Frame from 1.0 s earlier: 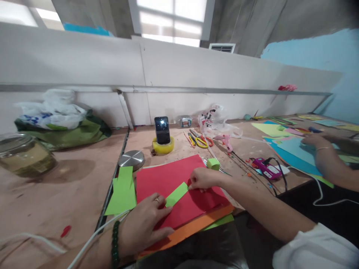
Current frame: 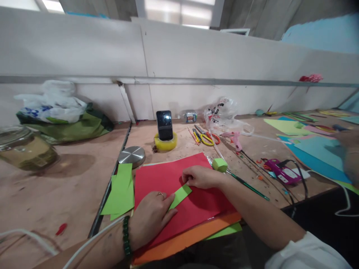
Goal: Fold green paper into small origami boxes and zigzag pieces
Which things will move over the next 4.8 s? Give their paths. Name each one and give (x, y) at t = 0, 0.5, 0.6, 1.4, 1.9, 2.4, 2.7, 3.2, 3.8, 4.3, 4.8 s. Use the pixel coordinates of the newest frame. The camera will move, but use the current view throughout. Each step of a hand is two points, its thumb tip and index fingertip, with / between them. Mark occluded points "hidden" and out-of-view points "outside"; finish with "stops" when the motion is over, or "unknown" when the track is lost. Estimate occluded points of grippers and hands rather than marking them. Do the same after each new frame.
folded green origami paper: (179, 197) (177, 198) (178, 197) (169, 189) (168, 187) (168, 192) (174, 189) (173, 189) (174, 194) (178, 195) (177, 198)
left hand: (174, 209)/(173, 200) (170, 209)/(166, 209) (170, 207)/(165, 209) (169, 187)/(174, 178) (173, 187)/(175, 187) (171, 186)/(174, 182) (172, 208)/(177, 202) (181, 231)/(173, 208) (170, 216)/(165, 211) (174, 211)/(175, 194) (175, 243)/(168, 216)
right hand: (188, 184)/(184, 185) (184, 192)/(184, 184) (186, 199)/(181, 184) (177, 177)/(173, 167) (175, 180)/(171, 170) (177, 180)/(171, 168) (184, 183)/(182, 175) (180, 196)/(184, 186) (189, 185)/(190, 186) (184, 179)/(182, 180) (177, 187)/(181, 188)

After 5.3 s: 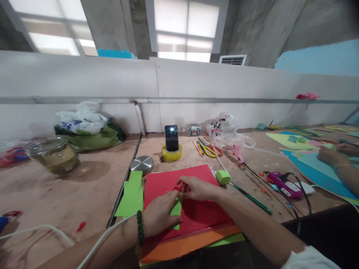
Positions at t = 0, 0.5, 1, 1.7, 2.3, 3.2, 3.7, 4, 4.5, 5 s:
folded green origami paper: (176, 211) (173, 215) (179, 195) (173, 186) (171, 190) (176, 189) (185, 198) (183, 191) (181, 187) (177, 188)
left hand: (178, 216)/(179, 200) (179, 224)/(177, 194) (170, 188)/(171, 190) (172, 185)/(165, 169) (170, 181)/(169, 183) (170, 187)/(169, 173) (175, 211)/(185, 196) (174, 197)/(181, 189) (173, 193)/(178, 194) (171, 198)/(174, 202)
right hand: (182, 197)/(179, 188) (179, 186)/(176, 180) (177, 181)/(174, 187) (172, 188)/(178, 185) (174, 191)/(175, 182) (180, 186)/(176, 178) (183, 191)/(183, 193) (185, 179)/(181, 179) (182, 198)/(178, 188) (183, 198)/(183, 200)

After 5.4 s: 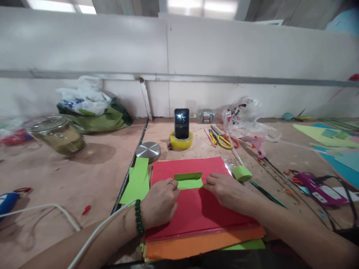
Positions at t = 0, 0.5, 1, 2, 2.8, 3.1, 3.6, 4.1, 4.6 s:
folded green origami paper: (188, 181) (189, 178) (189, 185) (191, 184) (189, 184) (188, 178) (188, 173) (188, 170) (187, 169)
left hand: (176, 198)/(176, 199) (179, 188)/(185, 174) (181, 190)/(185, 181) (179, 191)/(186, 197) (177, 191)/(189, 189) (177, 183)/(184, 185) (186, 189)/(188, 173) (183, 180)/(176, 184) (185, 178)/(185, 174)
right hand: (211, 188)/(209, 193) (193, 190)/(194, 181) (193, 194)/(190, 177) (200, 184)/(194, 184) (206, 187)/(197, 191) (198, 184)/(194, 187) (194, 181)/(190, 180) (193, 178)/(200, 180) (194, 176)/(197, 155)

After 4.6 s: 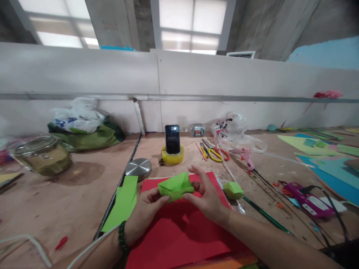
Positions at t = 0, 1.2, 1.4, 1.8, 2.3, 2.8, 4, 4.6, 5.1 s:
folded green origami paper: (176, 188) (176, 194) (176, 194) (177, 195) (177, 199) (177, 200) (178, 203) (178, 204) (179, 206)
left hand: (173, 198)/(175, 192) (175, 196)/(174, 204) (175, 198)/(174, 203) (174, 199)/(175, 199) (172, 196)/(170, 200) (166, 189)/(167, 203) (173, 202)/(171, 208) (175, 204)/(171, 209) (176, 206)/(172, 213)
right hand: (183, 194)/(187, 171) (180, 199)/(176, 196) (179, 199)/(177, 197) (180, 200)/(177, 196) (186, 201)/(178, 199) (194, 207)/(181, 209) (198, 207)/(182, 214) (197, 208)/(182, 215) (180, 205)/(179, 196)

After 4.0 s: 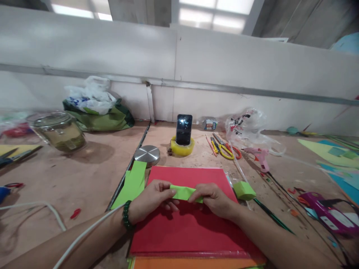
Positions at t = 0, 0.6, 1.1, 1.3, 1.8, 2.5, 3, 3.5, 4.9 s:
folded green origami paper: (186, 194) (186, 194) (187, 197) (187, 197) (189, 193) (189, 193) (190, 202) stops
left hand: (183, 193)/(178, 198) (184, 194)/(178, 199) (185, 197)/(179, 202) (185, 198)/(178, 202) (188, 202)/(181, 196) (184, 190)/(175, 203) (174, 204)/(187, 206) (184, 213)/(185, 214) (182, 207)/(187, 213)
right hand: (205, 201)/(189, 204) (204, 201)/(189, 206) (188, 197)/(186, 187) (187, 199)/(185, 189) (189, 197)/(188, 185) (190, 197)/(188, 186) (190, 206)/(187, 193) (194, 206)/(186, 193) (197, 209)/(192, 214)

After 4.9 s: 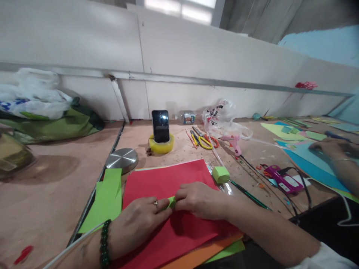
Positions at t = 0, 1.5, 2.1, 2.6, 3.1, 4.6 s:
left hand: (165, 209)/(172, 213) (161, 224)/(168, 216) (157, 222)/(168, 217) (159, 223)/(169, 215) (166, 232)/(170, 208) (170, 237)/(170, 209)
right hand: (181, 207)/(177, 212) (193, 213)/(190, 214) (166, 196)/(177, 196) (169, 198)/(177, 194) (183, 193)/(196, 196) (181, 189)/(193, 196)

